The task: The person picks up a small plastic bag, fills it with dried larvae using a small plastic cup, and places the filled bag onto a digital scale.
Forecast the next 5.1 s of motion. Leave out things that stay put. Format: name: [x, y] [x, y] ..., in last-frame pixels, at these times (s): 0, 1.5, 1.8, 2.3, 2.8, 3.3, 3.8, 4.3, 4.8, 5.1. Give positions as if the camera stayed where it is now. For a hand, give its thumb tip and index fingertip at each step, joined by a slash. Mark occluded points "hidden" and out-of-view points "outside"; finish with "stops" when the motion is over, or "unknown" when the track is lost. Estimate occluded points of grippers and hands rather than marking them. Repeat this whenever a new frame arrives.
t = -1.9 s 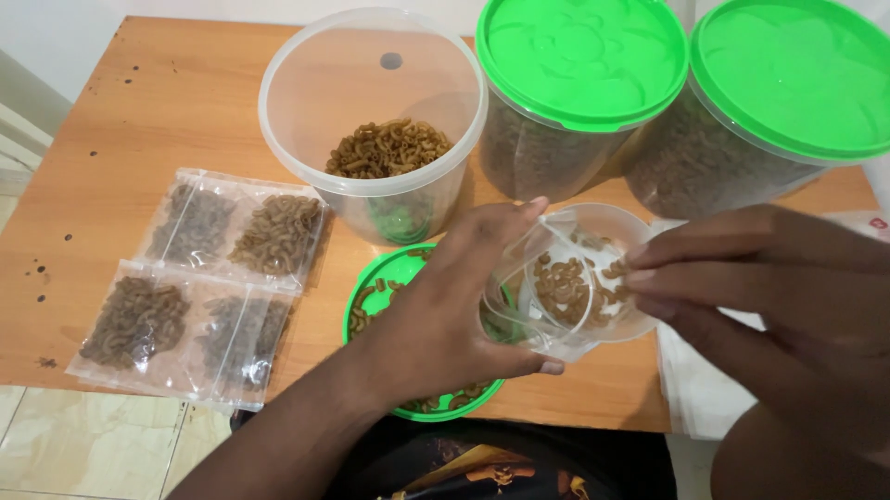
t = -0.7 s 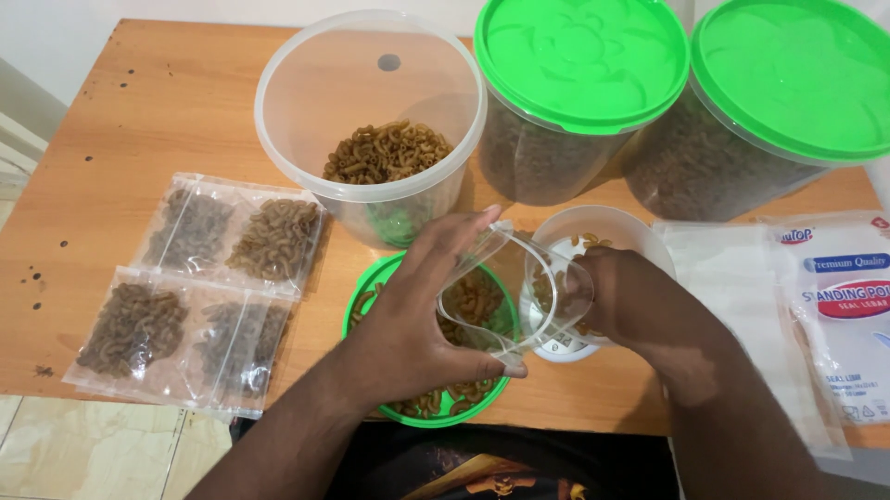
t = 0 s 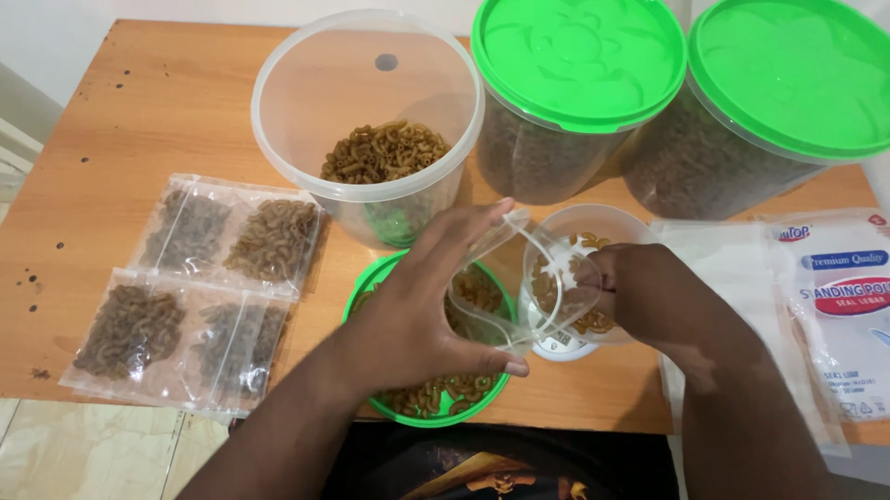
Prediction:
small clear plastic zip bag: [510, 286] [538, 280] [539, 284] [543, 272] [535, 284] [545, 289] [541, 298] [544, 294] [546, 292] [547, 283]
left hand: [524, 374]/[510, 205] [490, 350]/[587, 224] [490, 349]/[579, 227] [498, 338]/[578, 212] [475, 345]/[581, 231] [472, 338]/[588, 230] [471, 320]/[594, 250] [475, 329]/[595, 240] [474, 333]/[590, 237] [478, 329]/[585, 225]
right hand: [571, 295]/[591, 309] [597, 302]/[580, 297] [604, 304]/[594, 303] [653, 283]/[640, 262] [642, 259]/[648, 239] [554, 302]/[536, 275] [620, 296]/[570, 268] [588, 306]/[603, 294] [595, 314]/[596, 299] [624, 292]/[620, 285]

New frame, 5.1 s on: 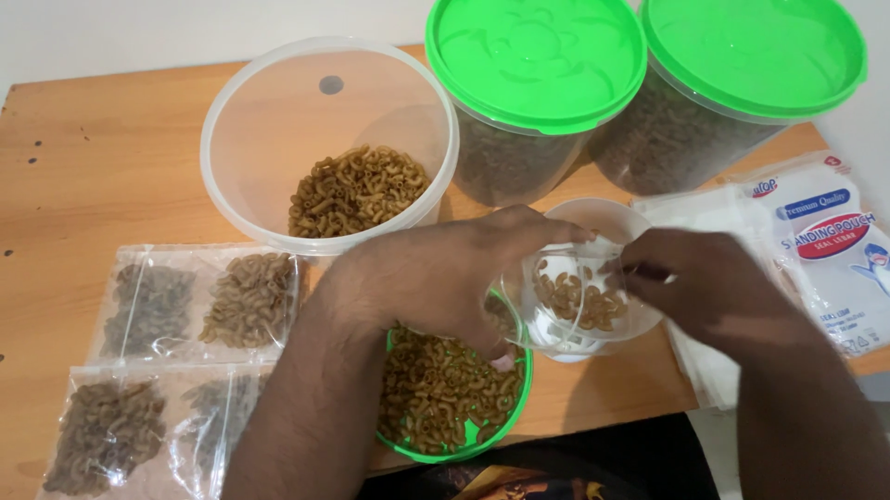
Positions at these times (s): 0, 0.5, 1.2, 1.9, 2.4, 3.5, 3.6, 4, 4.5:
left hand: [492, 361]/[580, 231] [498, 369]/[587, 239] [495, 365]/[586, 236] [495, 367]/[586, 237] [498, 372]/[586, 233] stops
right hand: [621, 283]/[616, 276] [642, 317]/[637, 291] [586, 298]/[560, 268] [588, 294]/[587, 290] [607, 288]/[620, 286] [571, 323]/[544, 284] [561, 324]/[539, 286] [576, 309]/[550, 288] [588, 297]/[585, 286]

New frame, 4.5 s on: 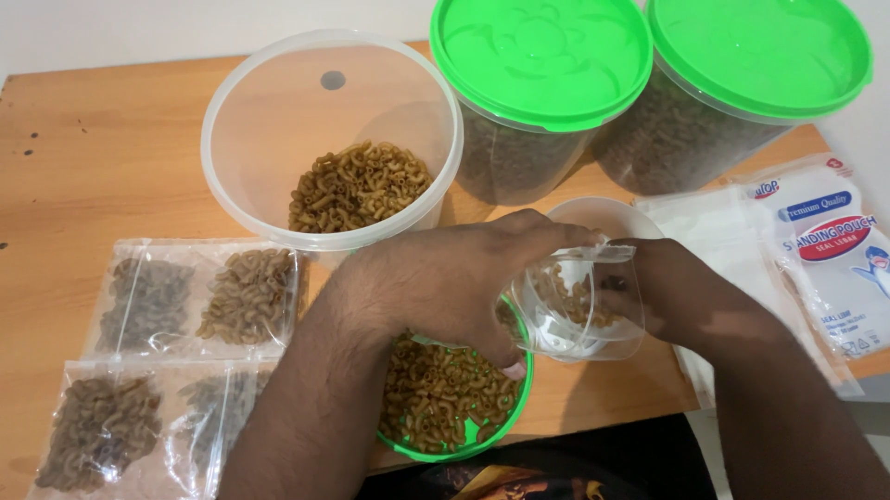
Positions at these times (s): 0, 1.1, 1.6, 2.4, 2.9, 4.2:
left hand: [507, 375]/[590, 235] [510, 374]/[590, 240] [507, 374]/[597, 240] [508, 379]/[590, 235] [512, 380]/[588, 235] [500, 358]/[604, 228]
right hand: [590, 297]/[587, 286] [674, 247]/[672, 230] [570, 320]/[553, 285] [582, 292]/[577, 289] [617, 274]/[649, 283] [577, 300]/[560, 277]

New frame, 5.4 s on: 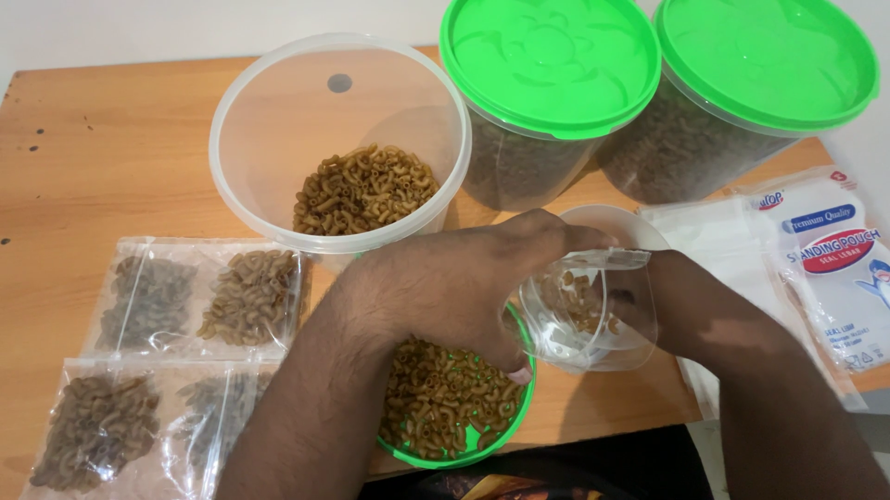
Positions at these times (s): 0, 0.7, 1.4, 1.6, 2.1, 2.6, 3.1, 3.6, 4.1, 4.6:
right hand: [591, 306]/[574, 304] [651, 322]/[634, 309] [557, 301]/[549, 264] [579, 286]/[591, 280] [566, 293]/[567, 261] [578, 302]/[573, 276] [579, 309]/[571, 286] [595, 311]/[579, 309] [689, 295]/[684, 286] [661, 267]/[654, 236]

